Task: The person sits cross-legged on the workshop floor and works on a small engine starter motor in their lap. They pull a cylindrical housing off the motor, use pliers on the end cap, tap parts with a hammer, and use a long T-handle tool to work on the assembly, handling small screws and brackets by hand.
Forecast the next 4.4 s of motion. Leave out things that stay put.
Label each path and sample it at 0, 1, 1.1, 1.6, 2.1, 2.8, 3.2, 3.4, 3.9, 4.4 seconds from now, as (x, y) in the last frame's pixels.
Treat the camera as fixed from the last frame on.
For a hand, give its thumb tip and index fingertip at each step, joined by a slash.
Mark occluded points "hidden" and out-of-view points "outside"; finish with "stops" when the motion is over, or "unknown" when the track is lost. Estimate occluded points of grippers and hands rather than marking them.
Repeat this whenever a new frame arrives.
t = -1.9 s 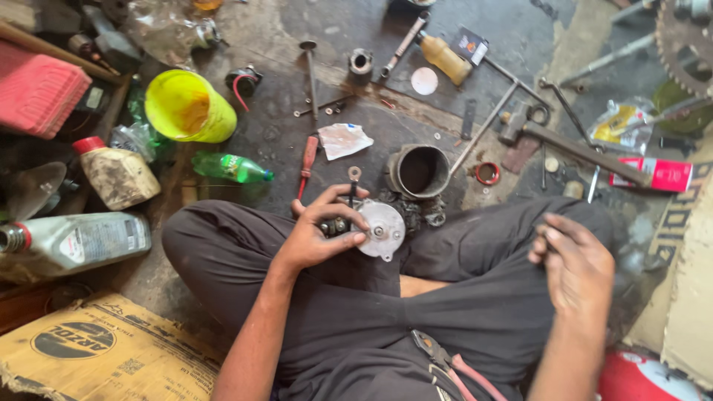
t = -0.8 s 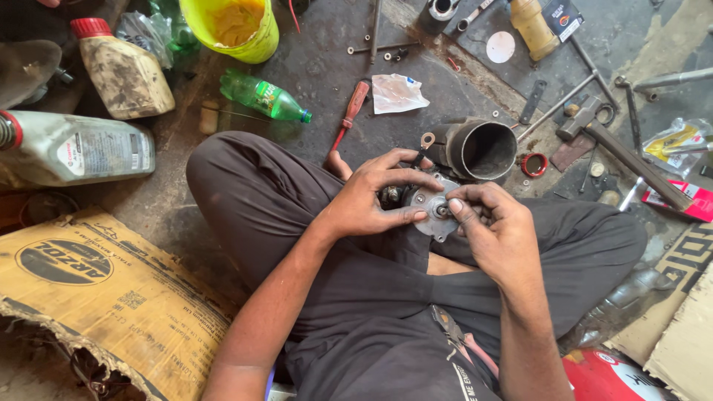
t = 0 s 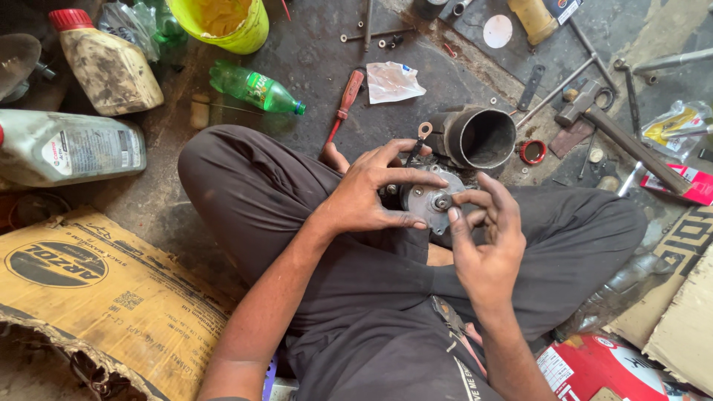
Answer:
pink-handled pliers: (459, 330) (511, 356) (527, 392) (486, 237) (472, 234) (473, 231) (473, 229) (463, 231) (502, 240) (502, 218)
left hand: (422, 232)/(441, 181) (408, 230)/(430, 182) (407, 231)/(430, 181) (409, 232)/(432, 184) (412, 235)/(436, 184) (414, 230)/(435, 182) (413, 230)/(434, 184) (417, 233)/(434, 187) (425, 236)/(434, 160) (401, 233)/(424, 162)
right hand: (452, 212)/(481, 175) (516, 380)/(489, 363) (528, 379)/(491, 363) (485, 289)/(493, 236) (469, 288)/(486, 236) (483, 279)/(481, 249) (481, 276)/(482, 240) (464, 286)/(467, 242) (510, 269)/(483, 254) (505, 239)/(459, 235)

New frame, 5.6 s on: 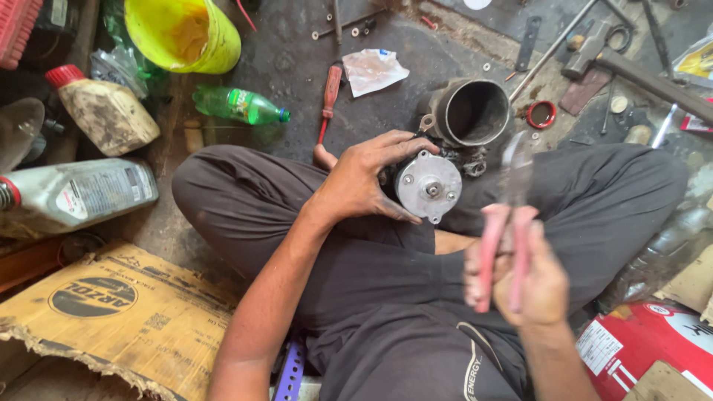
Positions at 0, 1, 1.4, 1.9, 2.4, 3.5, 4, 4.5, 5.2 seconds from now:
starter motor with silver end cap: (423, 185) (421, 184) (416, 185) (425, 183) (425, 179) (434, 158) (581, 148) (562, 88) (559, 97)
pink-handled pliers: (511, 205) (526, 195) (491, 213) (543, 250) (511, 275) (486, 314) stops
left hand: (412, 224)/(431, 147) (409, 222)/(425, 147) (405, 226)/(425, 149) (414, 224)/(434, 145) (425, 195)/(434, 142) (402, 173)/(398, 140) (508, 158)/(516, 94) (490, 108)/(528, 33) (496, 117)/(523, 48)
right hand: (530, 222)/(477, 215) (529, 217)/(472, 214) (501, 218)/(457, 224) (536, 278)/(515, 258) (518, 303)/(511, 267) (416, 185)/(439, 150) (509, 173)/(553, 124) (519, 129)/(575, 67) (711, 63)/(659, 11)

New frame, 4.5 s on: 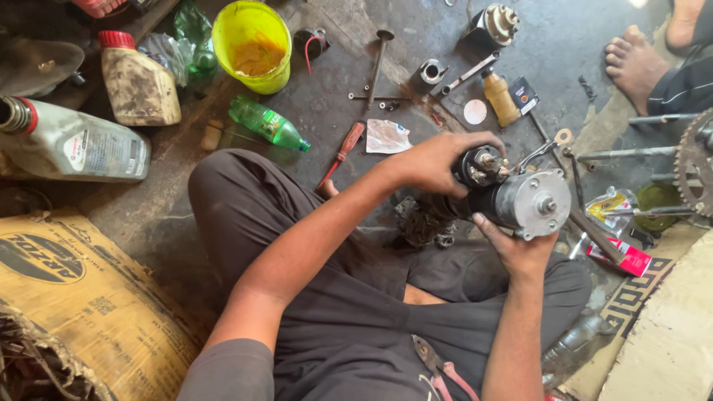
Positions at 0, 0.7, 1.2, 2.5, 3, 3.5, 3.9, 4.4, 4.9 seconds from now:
starter motor with silver end cap: (515, 197) (514, 201) (512, 203) (513, 205) (514, 204) (498, 199) (503, 198) (503, 198) (566, 210)
left hand: (461, 196)/(499, 151) (466, 203)/(495, 160) (470, 202)/(498, 162) (495, 191)/(497, 167) (493, 195)/(488, 156) (477, 214)/(477, 192) (473, 227)/(473, 205) (445, 222)/(435, 213) (440, 234)/(417, 198)
right hand: (478, 219)/(524, 186) (614, 205)/(584, 165) (529, 165)/(546, 160) (518, 179)/(518, 161) (507, 179)/(511, 163) (477, 173)/(492, 160) (563, 126)/(563, 133) (534, 160)/(534, 159) (509, 314)/(530, 310)

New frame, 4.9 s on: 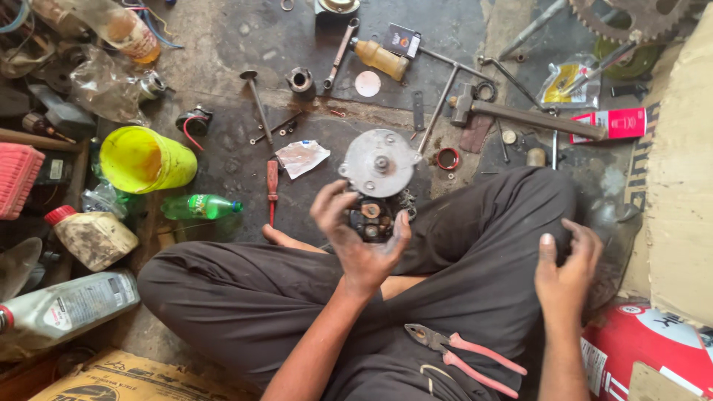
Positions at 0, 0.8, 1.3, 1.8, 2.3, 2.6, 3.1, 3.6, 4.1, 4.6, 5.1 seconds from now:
starter motor with silver end cap: (378, 174) (379, 169) (384, 166) (384, 166) (384, 166) (384, 166) (384, 166) (384, 166) (384, 166) (384, 166) (406, 158)
small metal washer: (451, 175) hidden hidden hidden hidden hidden hidden (518, 217) (503, 180) (453, 130) (456, 133)
small metal washer: (253, 141) (253, 141) (253, 141) (253, 141) (253, 141) (253, 141) hidden hidden hidden (410, 164) (422, 164)
left hand: (400, 212)/(351, 197) (354, 230)/(321, 167) (263, 220)/(247, 201) (282, 215)/(272, 198) (335, 228)/(339, 220) (422, 239)/(440, 247) (284, 138)/(281, 133) (266, 121)/(269, 116) (269, 112)/(257, 113) (401, 168)/(401, 153) (410, 175)/(409, 156)
right hand: (546, 238)/(566, 223) (406, 138)/(405, 128) (414, 125)/(417, 122) (463, 174)/(477, 164) (469, 179)/(467, 172) (434, 250)/(429, 240) (451, 186)/(450, 180) (519, 217)/(514, 200) (510, 182)/(506, 171) (465, 129)/(467, 113) (482, 124)/(477, 111)

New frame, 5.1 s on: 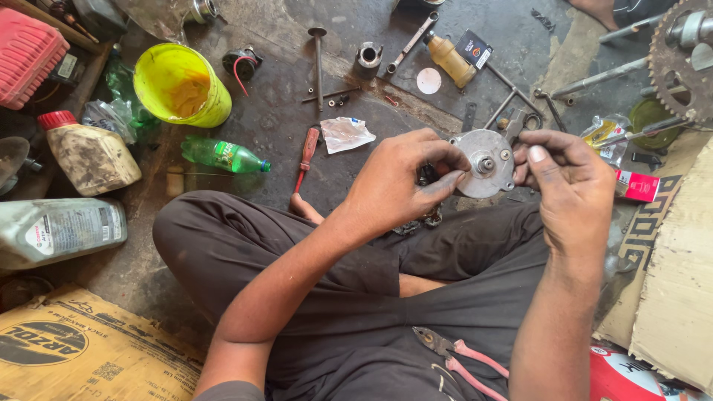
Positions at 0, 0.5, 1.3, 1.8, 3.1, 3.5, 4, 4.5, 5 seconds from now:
left hand: (459, 182)/(463, 163) (449, 192)/(460, 169) (457, 184)/(459, 165) (362, 71)/(356, 63) (299, 62)/(293, 77) (285, 71)/(283, 45) (315, 84)/(308, 79) (463, 219)/(463, 206) (502, 224)/(525, 213)
right hand: (530, 152)/(528, 139) (519, 165)/(511, 152) (523, 170)/(505, 159) (514, 203)/(517, 191) (494, 234)/(497, 227) (494, 232)/(497, 225) (493, 232)/(496, 226) (527, 257)/(541, 247) (568, 238)/(576, 234)

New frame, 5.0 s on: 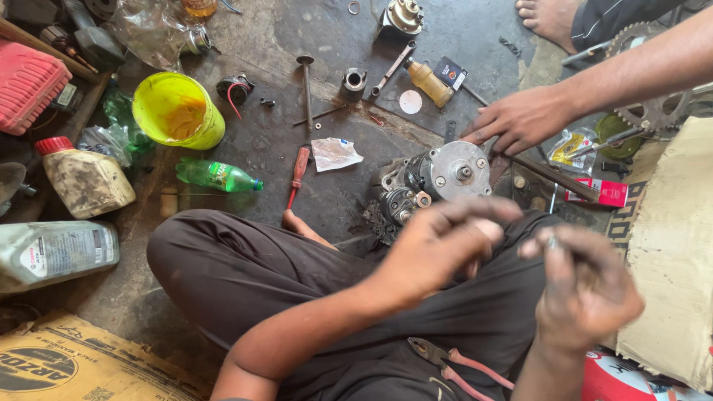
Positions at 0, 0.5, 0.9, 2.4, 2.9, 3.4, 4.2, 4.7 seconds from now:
left hand: (487, 230)/(507, 219) (366, 139)/(370, 116) (372, 133)/(381, 120) outside outside outside (361, 154)/(367, 125) (372, 161)/(379, 121)
right hand: (549, 242)/(556, 238) (459, 194)/(462, 178) (472, 187)/(473, 170) (440, 189)/(442, 172) (433, 187)/(445, 174) (444, 189)/(446, 173) (436, 190)/(447, 175) (436, 185)/(453, 182)

